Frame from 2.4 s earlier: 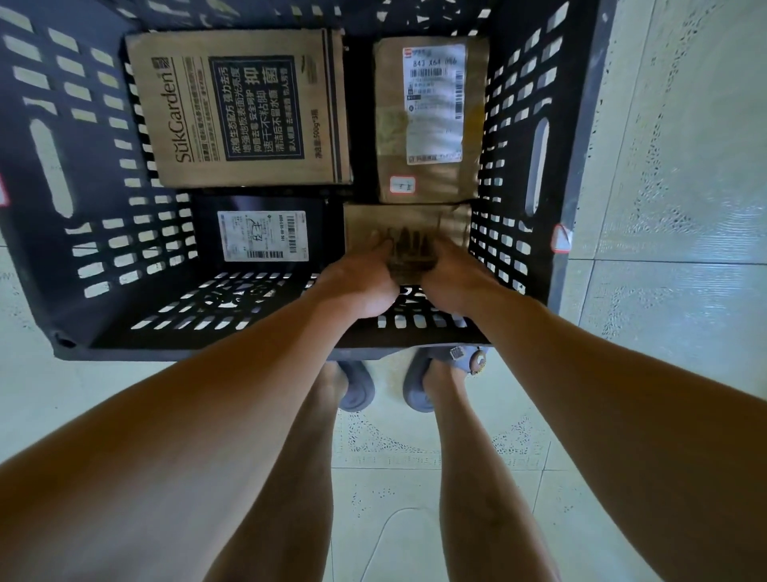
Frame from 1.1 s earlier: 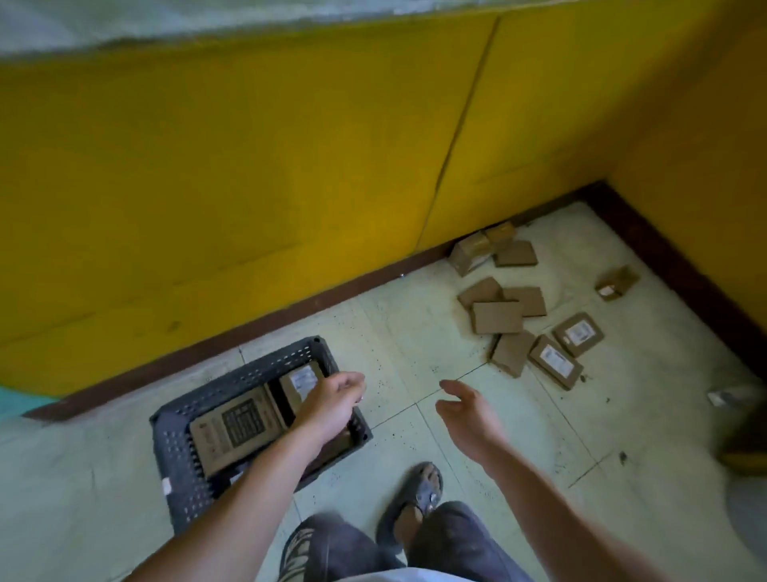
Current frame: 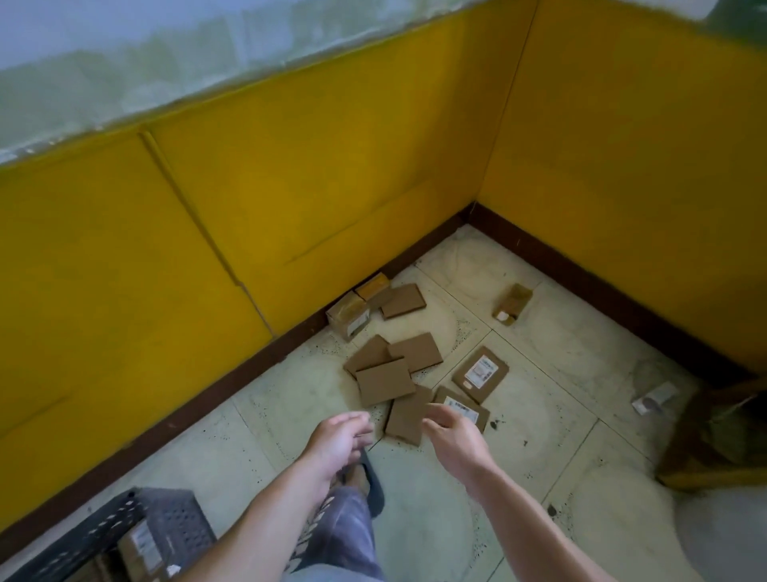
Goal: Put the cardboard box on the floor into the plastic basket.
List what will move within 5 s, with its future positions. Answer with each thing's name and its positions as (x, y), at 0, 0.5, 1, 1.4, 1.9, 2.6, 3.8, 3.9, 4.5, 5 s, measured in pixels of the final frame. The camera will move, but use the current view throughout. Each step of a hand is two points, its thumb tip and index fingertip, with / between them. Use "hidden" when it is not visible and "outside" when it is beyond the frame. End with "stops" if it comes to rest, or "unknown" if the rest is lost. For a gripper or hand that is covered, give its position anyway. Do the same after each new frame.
clear-taped box with white shipping label: (349, 316) (349, 316) (349, 316) (347, 311) (343, 316) (347, 330) outside outside outside outside
left hand: (363, 415)/(372, 412) (357, 327)/(364, 329) (365, 332)/(355, 333) (360, 316)/(342, 325) (350, 318)/(343, 329) (348, 338)/(347, 338) outside outside outside outside
right hand: (424, 417)/(422, 401) (399, 309)/(400, 307) (395, 324)/(392, 321) (386, 344)/(382, 340) (386, 355)/(381, 351) (391, 351)/(389, 346) outside outside outside outside

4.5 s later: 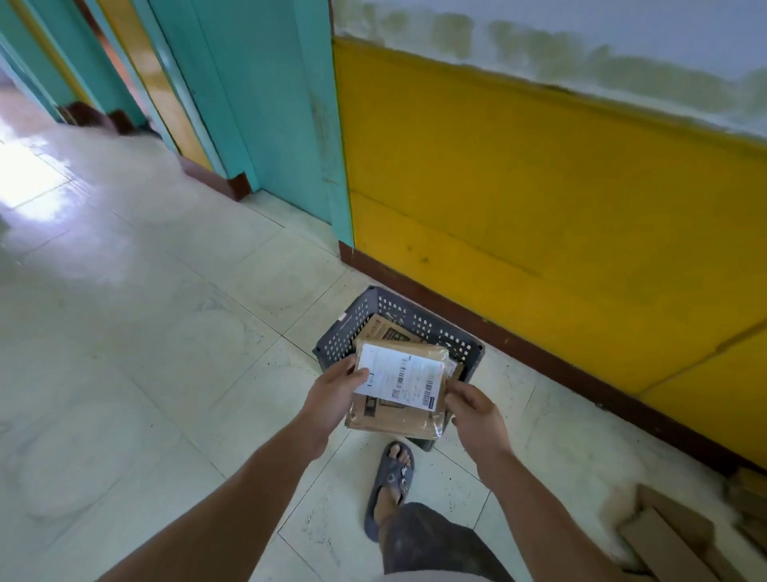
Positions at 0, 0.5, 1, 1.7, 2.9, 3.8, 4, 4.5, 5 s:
clear-taped box with white shipping label: (399, 388) (369, 292) (358, 304) (360, 357) (358, 364) (358, 364) hidden hidden hidden
left hand: (366, 372)/(377, 360) (347, 274)/(357, 270) (345, 287)/(353, 287) (352, 349)/(357, 345) (370, 323)/(371, 326) (476, 294)/(481, 303) (564, 389)/(568, 399) outside outside
right hand: (452, 395)/(435, 381) (404, 297)/(393, 289) (374, 307)/(370, 298) (371, 358)/(372, 357) (389, 347)/(387, 351) (479, 362)/(487, 362) (572, 491)/(581, 486) outside outside

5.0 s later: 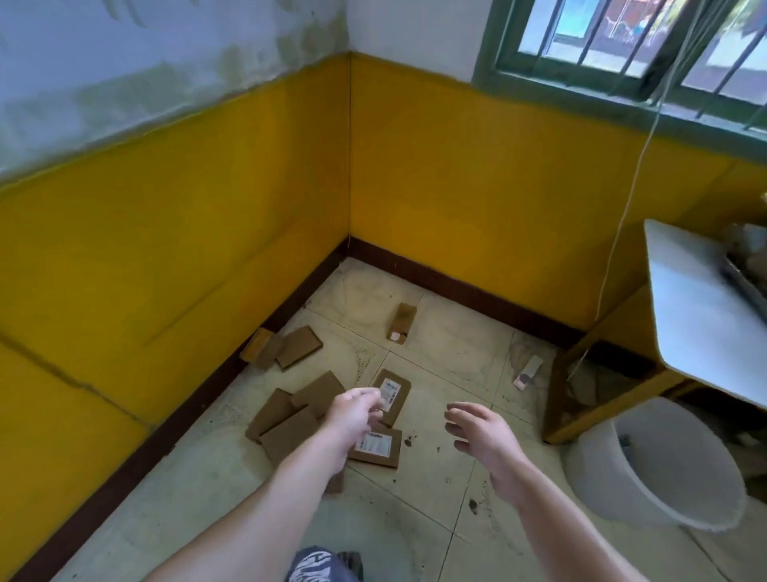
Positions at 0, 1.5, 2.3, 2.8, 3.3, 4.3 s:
small box with orange-yellow tape: (261, 348) (261, 348) (261, 348) (260, 348) (286, 332) (277, 398)
left hand: (375, 392)/(383, 393) (342, 300)/(344, 302) (285, 353)/(283, 356) (256, 350)/(248, 361) (279, 331)/(275, 336) (303, 415)/(274, 412)
right hand: (452, 411)/(445, 405) (381, 272)/(378, 276) (303, 331)/(300, 332) (277, 342)/(271, 332) (301, 322)/(293, 317) (304, 351)/(279, 354)

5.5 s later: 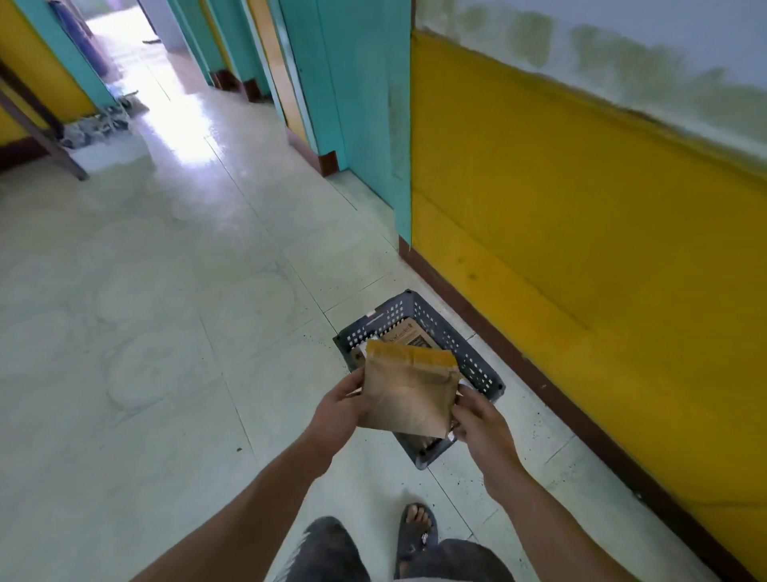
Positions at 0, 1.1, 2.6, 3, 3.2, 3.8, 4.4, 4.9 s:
small box with orange-yellow tape: (409, 389) (392, 289) (402, 341) (405, 333) (405, 334) (400, 354) stops
left hand: (373, 398)/(379, 367) (380, 330)/(386, 332) (388, 371)/(391, 373) (400, 359)/(393, 364) (396, 364)/(396, 364) (381, 380)/(380, 383) (385, 371)/(381, 374) (411, 342)/(413, 346)
right hand: (452, 405)/(446, 388) (401, 347)/(408, 349) (393, 379)/(395, 379) (405, 366)/(397, 376) (402, 370)/(399, 374) (394, 390)/(391, 389) (398, 384)/(393, 385) (426, 385)/(416, 391)

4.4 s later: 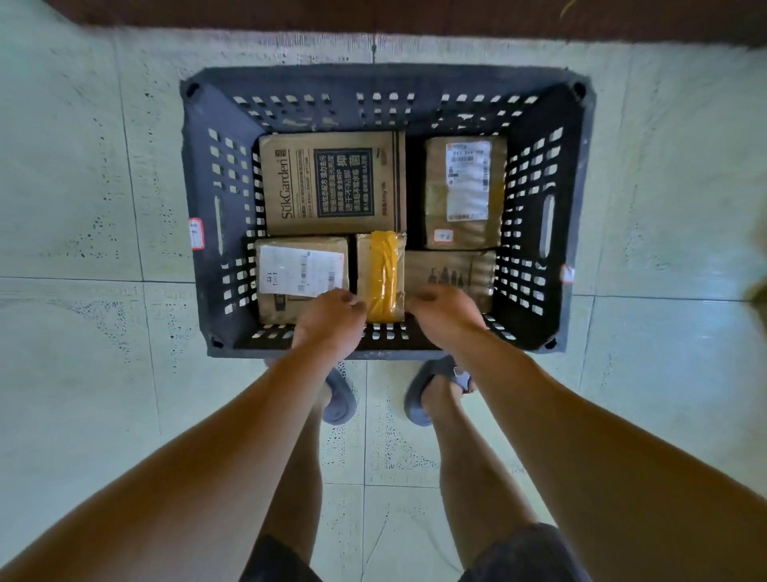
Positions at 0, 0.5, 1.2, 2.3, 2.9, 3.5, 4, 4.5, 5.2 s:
left hand: (362, 301)/(356, 305) (647, 462)/(657, 450) unknown
right hand: (409, 300)/(401, 308) outside unknown

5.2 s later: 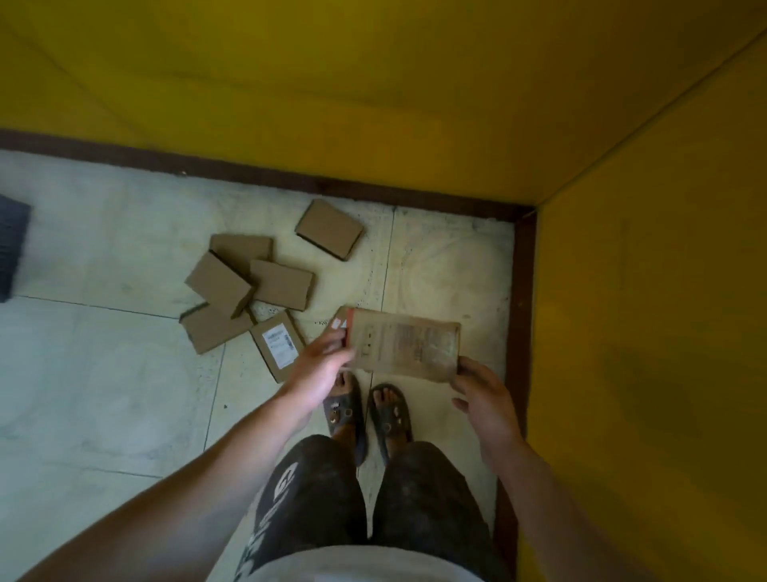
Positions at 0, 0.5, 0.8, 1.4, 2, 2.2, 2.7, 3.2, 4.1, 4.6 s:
long taped box with red edge: (399, 344) (173, 374) outside outside outside outside outside outside outside outside
left hand: (356, 346)/(366, 334) (35, 443)/(2, 452) outside outside outside outside outside outside outside outside
right hand: (450, 369)/(448, 356) (269, 373)/(254, 359) outside outside outside outside outside outside outside outside

